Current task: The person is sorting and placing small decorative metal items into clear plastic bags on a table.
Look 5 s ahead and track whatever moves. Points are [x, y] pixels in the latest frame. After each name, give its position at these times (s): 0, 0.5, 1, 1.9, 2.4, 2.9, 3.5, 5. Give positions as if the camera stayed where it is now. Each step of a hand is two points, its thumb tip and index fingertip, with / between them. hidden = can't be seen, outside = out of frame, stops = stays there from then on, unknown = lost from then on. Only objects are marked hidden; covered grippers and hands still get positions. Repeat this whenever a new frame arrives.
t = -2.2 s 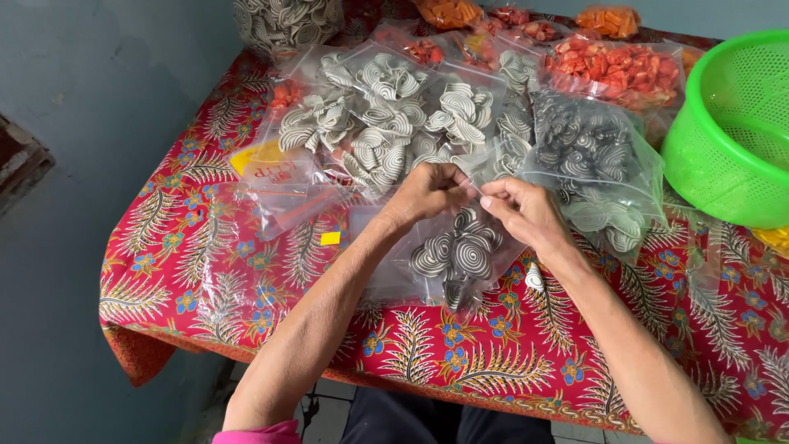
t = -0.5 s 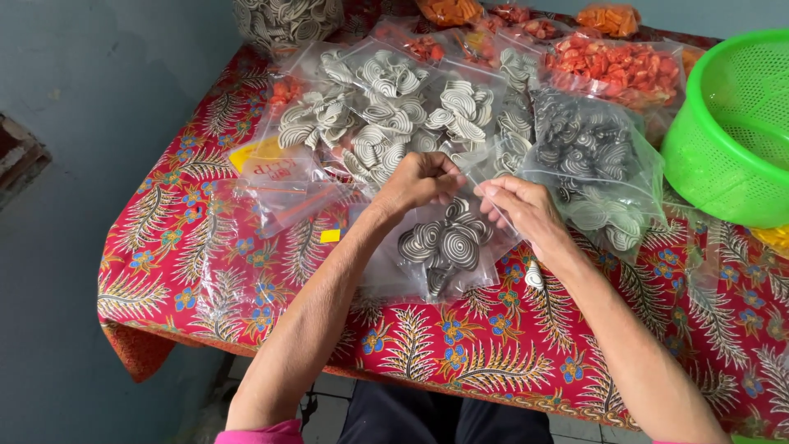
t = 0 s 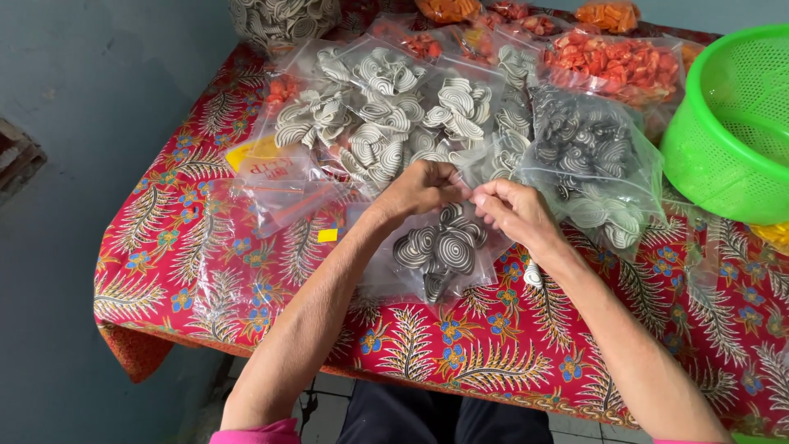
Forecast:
small clear zip bag of dark spiral pieces: [444, 243] [446, 243] [442, 237] [431, 218] [431, 219] [428, 222] [427, 224] [438, 240]
left hand: [463, 194]/[467, 195] [466, 195]/[469, 194] [456, 184]/[462, 183] [446, 174]/[449, 174] [447, 173]/[448, 174] [451, 170]/[448, 176] [452, 170]/[450, 179] [467, 192]/[467, 189]
right hand: [480, 199]/[474, 198] [484, 200]/[475, 200] [480, 199]/[475, 204] [491, 189]/[477, 198] [483, 195]/[475, 203] [484, 195]/[478, 209] [486, 197]/[480, 215] [477, 203]/[471, 205]

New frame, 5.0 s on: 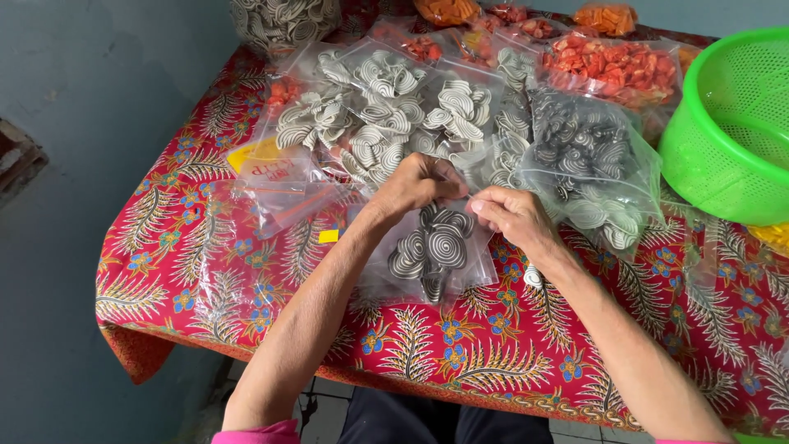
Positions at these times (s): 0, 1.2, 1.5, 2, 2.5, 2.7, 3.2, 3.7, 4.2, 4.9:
small clear zip bag of dark spiral pieces: [438, 241] [445, 250] [447, 251] [453, 252] [438, 215] [445, 229] [449, 242] [452, 248] stops
left hand: [466, 193]/[466, 190] [462, 196]/[461, 201] [459, 187]/[463, 197] [466, 188]/[469, 196] [443, 150]/[441, 159] [439, 164]/[432, 139] [459, 191]/[463, 188] [469, 195]/[468, 195] [469, 198]/[468, 198] [463, 198]/[465, 195]
right hand: [477, 204]/[470, 206] [472, 205]/[469, 211] [471, 203]/[467, 214] [477, 199]/[475, 208] [481, 188]/[477, 190] [486, 192]/[479, 191] [485, 194]/[477, 195] [482, 196]/[479, 196] [485, 200]/[480, 197] [488, 196]/[479, 190]

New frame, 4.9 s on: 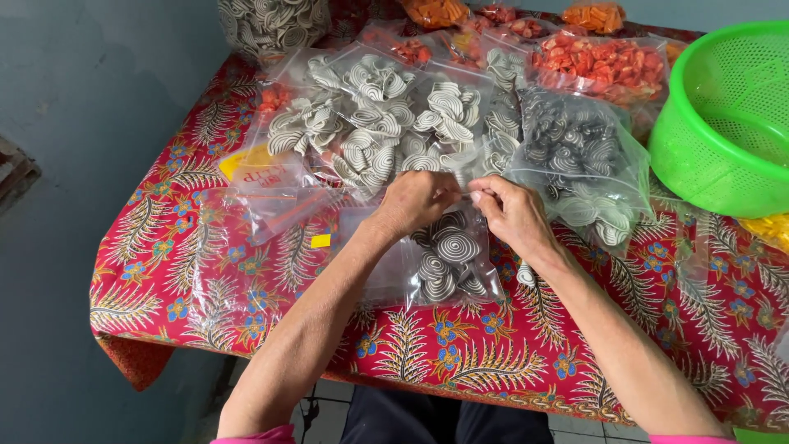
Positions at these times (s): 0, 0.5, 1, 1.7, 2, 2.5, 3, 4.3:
small clear zip bag of dark spiral pieces: [451, 249] [453, 252] [456, 255] [459, 253] [458, 253] [459, 248] [463, 253] [469, 253]

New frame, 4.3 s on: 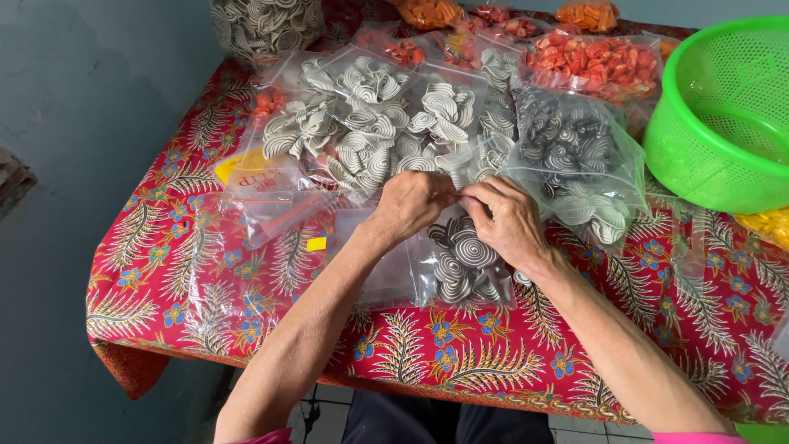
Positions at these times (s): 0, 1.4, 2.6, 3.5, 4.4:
small clear zip bag of dark spiral pieces: [465, 253] [468, 259] [467, 257] [455, 253] [423, 218]
left hand: [452, 197]/[456, 195] [453, 200]/[453, 198] [457, 197]/[455, 194] [455, 197]/[454, 193] [426, 161]/[426, 162]

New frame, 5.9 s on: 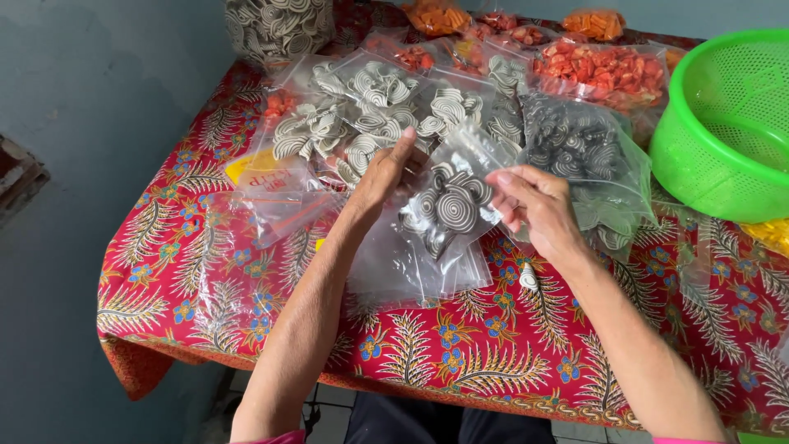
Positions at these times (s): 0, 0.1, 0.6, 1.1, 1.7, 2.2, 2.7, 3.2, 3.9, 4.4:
small clear zip bag of dark spiral pieces: [454, 197] [467, 169] [524, 107] [486, 64] stops
single empty clear zip bag: [417, 259] [417, 259] [417, 259] [417, 259] [417, 259] [417, 259] [426, 246] [457, 210] [533, 138] [534, 130]
left hand: [411, 130]/[429, 166] [398, 121]/[423, 153] [413, 131]/[429, 164] [421, 137]/[432, 170] [446, 153]/[449, 188] [447, 154]/[451, 191] [453, 181]/[455, 190] [438, 177]/[447, 168] [451, 146]/[442, 164] [472, 196]/[468, 196]
right hand: [504, 179]/[491, 178] [520, 165]/[509, 162] [549, 120]/[552, 108] [505, 136]/[524, 105] [463, 214]/[454, 189] [452, 215]/[447, 187] [472, 207]/[456, 187] [475, 183]/[480, 143] [568, 148]/[562, 125] [557, 155]/[553, 132]

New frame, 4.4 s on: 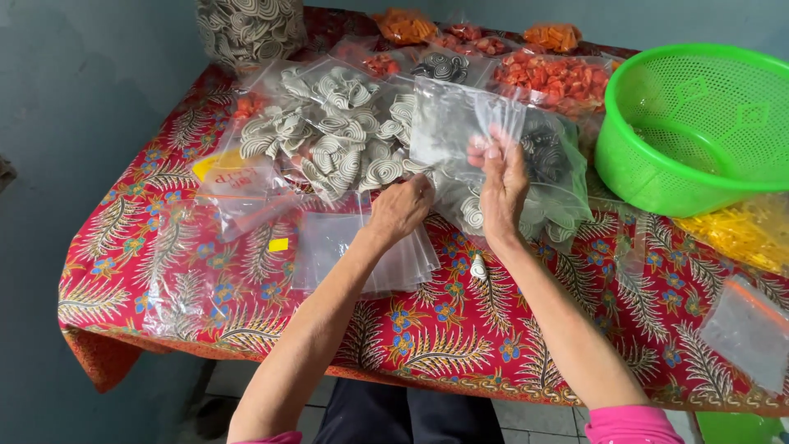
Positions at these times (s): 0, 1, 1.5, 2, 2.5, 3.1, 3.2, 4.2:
single empty clear zip bag: [464, 125] [424, 138] [407, 153] [409, 153] [409, 153] [409, 158] [408, 158] [400, 145]
left hand: [429, 191]/[428, 192] [429, 156]/[426, 149] [428, 165]/[433, 159] [425, 156]/[436, 157] [431, 164]/[435, 162] [430, 171]/[436, 175] [427, 174]/[434, 177] [421, 183]/[416, 150]
right hand: [495, 151]/[493, 129] [445, 177]/[429, 150] [437, 177]/[434, 156] [439, 173]/[438, 154] [435, 178]/[432, 158] [445, 180]/[435, 171] [444, 183]/[435, 174] [437, 183]/[428, 176]

